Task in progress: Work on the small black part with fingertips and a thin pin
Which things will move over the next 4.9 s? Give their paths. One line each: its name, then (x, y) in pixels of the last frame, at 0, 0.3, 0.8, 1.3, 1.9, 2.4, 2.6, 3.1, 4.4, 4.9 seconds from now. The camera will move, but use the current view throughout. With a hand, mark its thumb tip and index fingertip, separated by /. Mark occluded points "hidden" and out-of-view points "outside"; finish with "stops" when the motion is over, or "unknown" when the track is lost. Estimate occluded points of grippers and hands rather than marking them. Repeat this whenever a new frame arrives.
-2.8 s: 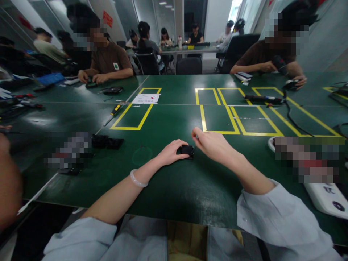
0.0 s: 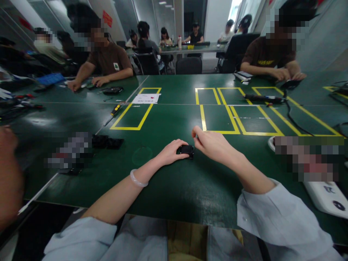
right hand: (195, 138)/(194, 137) (193, 140)/(195, 138) (195, 138)/(196, 137) (195, 136)/(198, 136) (184, 138)/(188, 136) (187, 139)/(191, 138) (189, 138)/(192, 137) (191, 138)/(194, 137) (195, 139)/(194, 136) (194, 139)/(194, 137)

